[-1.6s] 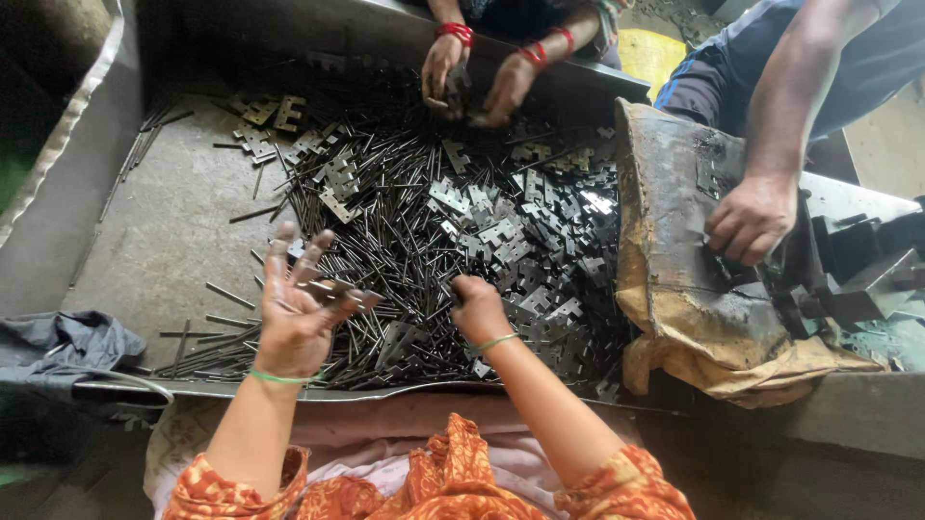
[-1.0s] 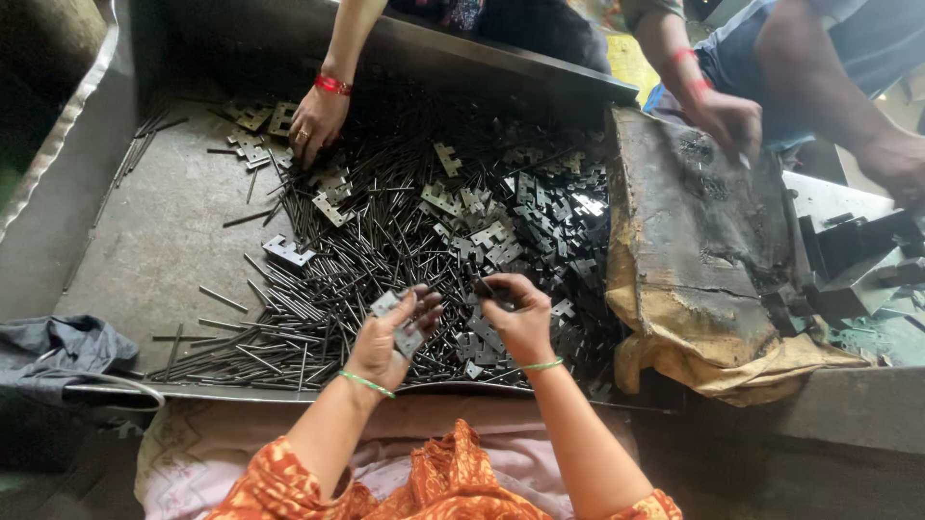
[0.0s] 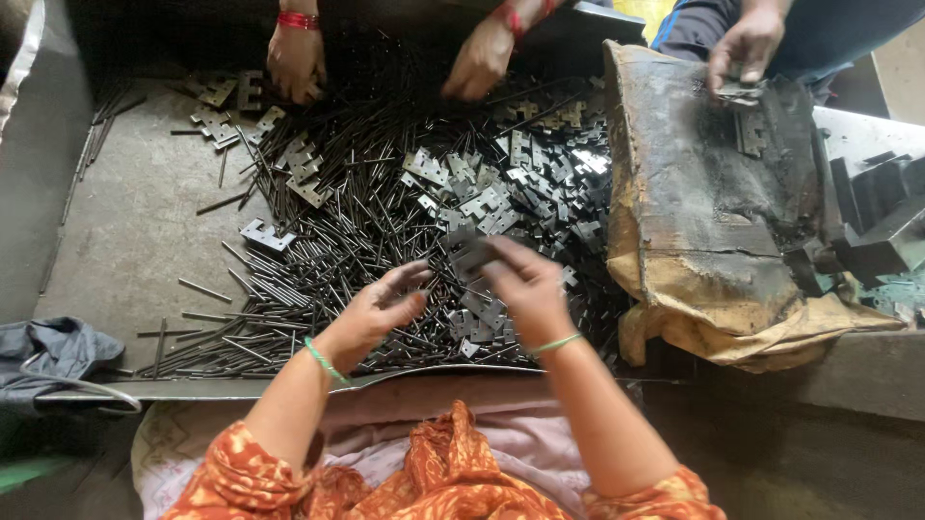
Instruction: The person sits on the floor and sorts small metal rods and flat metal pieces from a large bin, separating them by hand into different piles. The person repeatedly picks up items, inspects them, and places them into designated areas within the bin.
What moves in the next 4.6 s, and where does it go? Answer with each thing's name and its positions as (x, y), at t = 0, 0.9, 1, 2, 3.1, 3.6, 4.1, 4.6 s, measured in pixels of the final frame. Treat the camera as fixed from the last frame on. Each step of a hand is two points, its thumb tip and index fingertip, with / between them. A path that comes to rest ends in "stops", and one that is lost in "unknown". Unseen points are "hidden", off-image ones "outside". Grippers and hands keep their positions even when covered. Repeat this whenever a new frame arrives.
notched hinge plate: (468, 253) (716, 227) (716, 227) (716, 227) hidden hidden hidden hidden
dark hinge plate: (477, 260) (747, 234) (747, 234) (747, 234) hidden hidden hidden hidden
notched hinge plate: hidden (386, 280) (378, 280) (393, 262) (699, 217) (710, 240) hidden hidden
dark hinge plate: hidden (495, 286) (509, 283) (527, 312) (705, 221) (722, 241) hidden hidden
notched hinge plate: hidden hidden hidden hidden hidden (390, 234) (384, 287) (345, 289)
dark hinge plate: hidden hidden hidden hidden hidden (468, 322) (501, 286) (531, 307)
left hand: (419, 293)/(420, 269) (402, 283)/(384, 272) (397, 277)/(385, 271) (410, 245)/(419, 243) (420, 326)/(432, 301) (391, 252)/(384, 233) (391, 299)/(384, 294) (351, 236)/(363, 242)
right hand: (494, 269)/(490, 244) (494, 292)/(485, 277) (497, 274)/(492, 265) (532, 310)/(529, 291) (708, 215)/(713, 191) (479, 329)/(476, 306) (512, 301)/(511, 280) (531, 303)/(529, 288)

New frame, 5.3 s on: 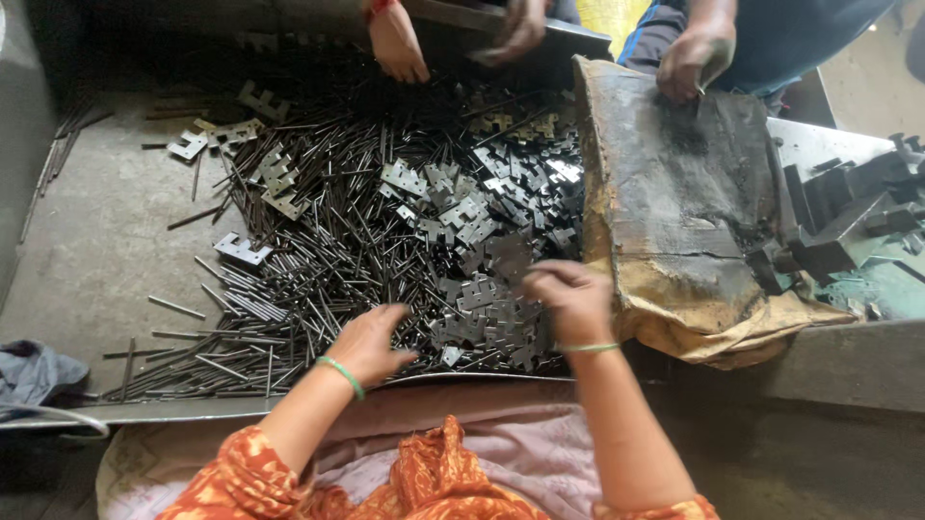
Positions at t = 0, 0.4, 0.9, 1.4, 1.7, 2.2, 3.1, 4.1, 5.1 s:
notched hinge plate: (509, 257) (666, 212) (675, 223) hidden hidden hidden hidden hidden hidden
dark hinge plate: (516, 266) (685, 223) (703, 230) hidden hidden hidden hidden hidden hidden
notched hinge plate: hidden hidden (352, 254) (345, 277) (367, 292) (358, 296) (469, 313) (508, 312) (645, 220)
dark hinge plate: hidden hidden hidden (493, 315) (474, 320) (490, 323) (473, 319) (511, 317) (652, 224)
left hand: (419, 356)/(411, 320) (369, 346)/(377, 341) (342, 287)/(341, 238) (368, 285)/(361, 260) (379, 287)/(372, 283) (378, 250)/(385, 254) (257, 260)/(231, 243) (288, 231)/(272, 216) (388, 277)/(379, 269)
right hand: (537, 278)/(535, 268) (643, 218)/(641, 217) (497, 317)/(493, 293) (490, 329)/(492, 311) (487, 312)/(493, 295) (485, 322)/(479, 311) (475, 319)/(459, 299) (519, 323)/(508, 294) (484, 312)/(475, 300)

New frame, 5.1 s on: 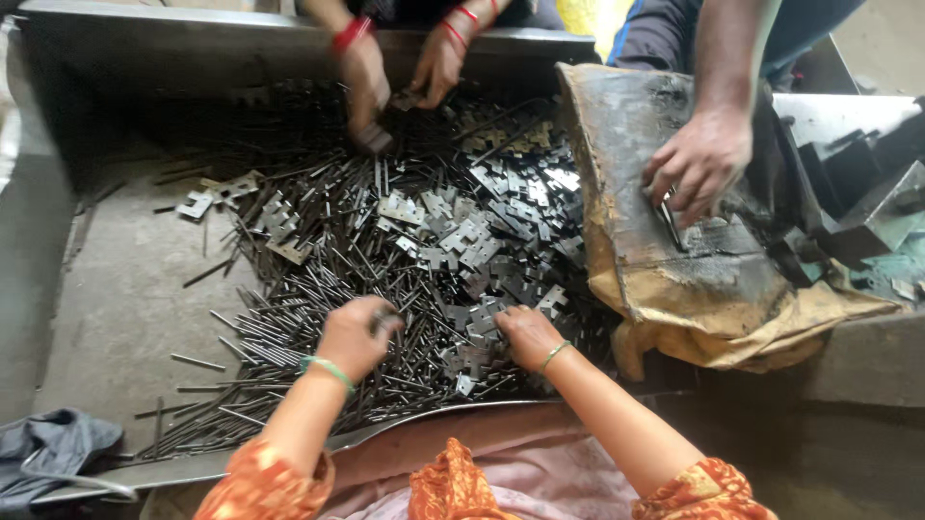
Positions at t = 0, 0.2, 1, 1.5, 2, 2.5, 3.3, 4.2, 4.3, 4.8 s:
notched hinge plate: (384, 321) (386, 319) (393, 315) (398, 371) (482, 345) (479, 344) (475, 343) (677, 225) stops
dark hinge plate: hidden (511, 330) (558, 342) (443, 339) (486, 348) (483, 348) (480, 348) (710, 235) stops
notched hinge plate: hidden hidden hidden hidden hidden hidden hidden (378, 377) (364, 375) (321, 339)
left hand: (403, 316)/(393, 309) (395, 321)/(394, 316) (397, 310)/(394, 306) (392, 332)/(413, 326) (335, 229)/(321, 237) (317, 199)/(272, 161) (357, 275)/(353, 262) (400, 373)/(380, 368) (388, 367)/(371, 365) (302, 284)/(328, 263)
right hand: (509, 338)/(497, 326) (506, 337)/(502, 320) (548, 322)/(535, 306) (450, 364)/(446, 321) (487, 356)/(479, 317) (480, 336)/(470, 307) (480, 348)/(476, 314) (551, 291)/(543, 260) (522, 329)/(514, 294) (528, 358)/(497, 334)

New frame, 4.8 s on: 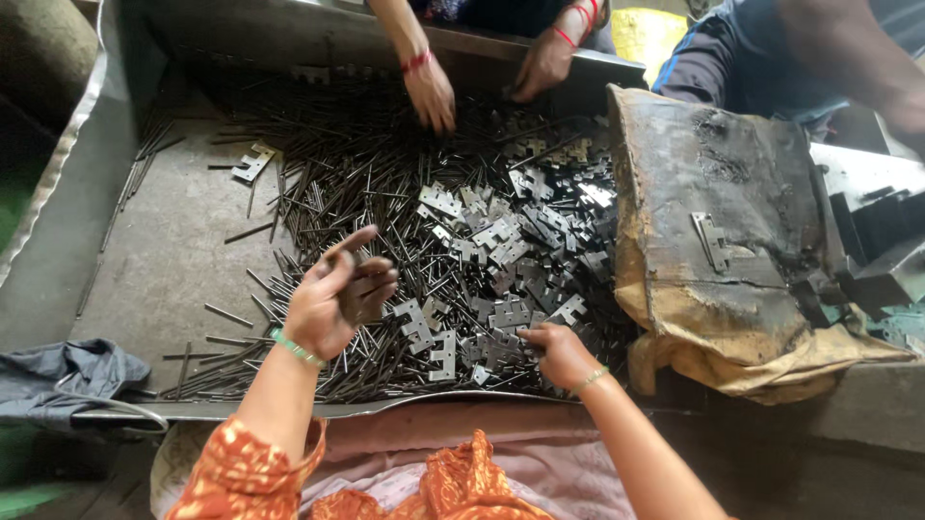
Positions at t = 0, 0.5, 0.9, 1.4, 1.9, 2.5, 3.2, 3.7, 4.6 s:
notched hinge plate: (361, 293) (390, 280) (381, 308) (523, 297) (704, 258) (725, 271) (725, 271) hidden hidden
dark hinge plate: (529, 335) (541, 343) (511, 314) (527, 305) (712, 266) (753, 268) hidden hidden hidden
notched hinge plate: hidden hidden hidden hidden (434, 322) (391, 296) (403, 314) (540, 277) (710, 264)
dark hinge plate: hidden hidden hidden hidden hidden (547, 333) (501, 316) (548, 284) (747, 271)
left hand: (344, 244)/(369, 229) (421, 278)/(403, 275) (390, 263)/(395, 257) (476, 313)/(467, 290) (435, 329)/(435, 314) (409, 298)/(399, 288) (413, 275)/(425, 274) (466, 311)/(451, 288) (412, 251)/(417, 232)
right hand: (541, 356)/(514, 329) (542, 347)/(537, 323) (510, 325)/(514, 291) (541, 312)/(535, 284) (671, 275)/(666, 243) (545, 340)/(544, 329) (507, 323)/(521, 274) (557, 298)/(553, 275) (515, 319)/(502, 292)

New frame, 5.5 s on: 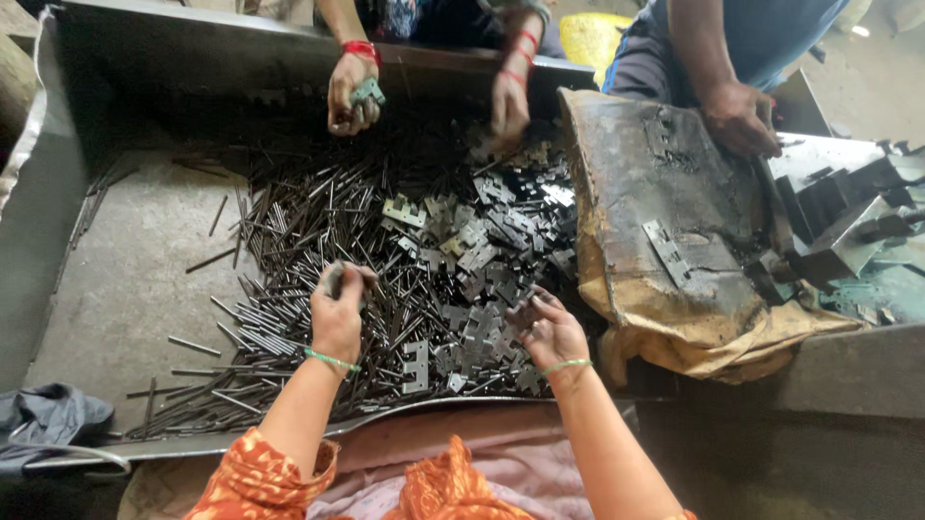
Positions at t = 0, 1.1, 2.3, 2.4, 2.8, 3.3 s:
notched hinge plate: (337, 280) (690, 242) (697, 250) (697, 250) (697, 250) hidden
notched hinge plate: hidden (410, 361) (400, 339) (379, 290) (441, 352) (442, 345)
dark hinge plate: hidden hidden (510, 352) (522, 346) (522, 348) (525, 338)
left hand: (358, 248)/(366, 257) (445, 381)/(427, 374) (393, 317)/(386, 305) (377, 305)/(359, 290) (459, 350)/(454, 332) (440, 350)/(450, 332)
right hand: (531, 291)/(532, 277) (694, 246)/(690, 217) (519, 359)/(520, 356) (523, 359)/(530, 352) (520, 355)/(525, 336) (527, 342)/(528, 326)

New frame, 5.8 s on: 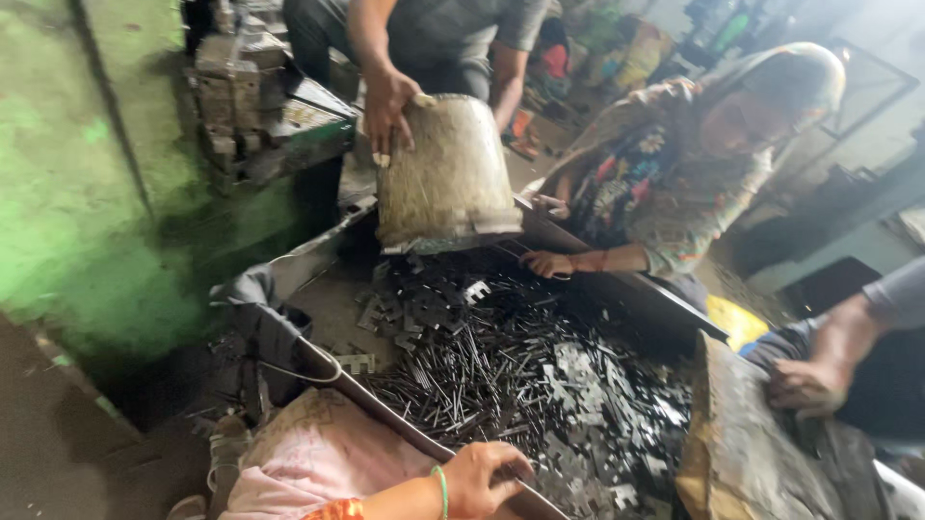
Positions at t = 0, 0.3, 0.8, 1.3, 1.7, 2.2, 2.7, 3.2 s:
bent metal hook rod: (311, 373) (311, 373) (311, 373) (311, 373) (311, 373) (311, 373) (298, 387) (287, 397)
dark hinge plate: hidden hidden outside (732, 479) hidden hidden hidden hidden
left hand: (529, 490)/(535, 477) outside (470, 467)/(480, 442) (500, 429)/(506, 400) (489, 420)/(494, 399) (448, 386)/(446, 374) (309, 363)/(322, 359) (291, 374)/(298, 367)
right hand: (646, 498)/(664, 475) outside/(666, 501) outside/(651, 512) (737, 500)/(756, 465) (728, 481)/(740, 454) (548, 450)/(553, 435) (547, 476)/(548, 470) (542, 480)/(544, 476)

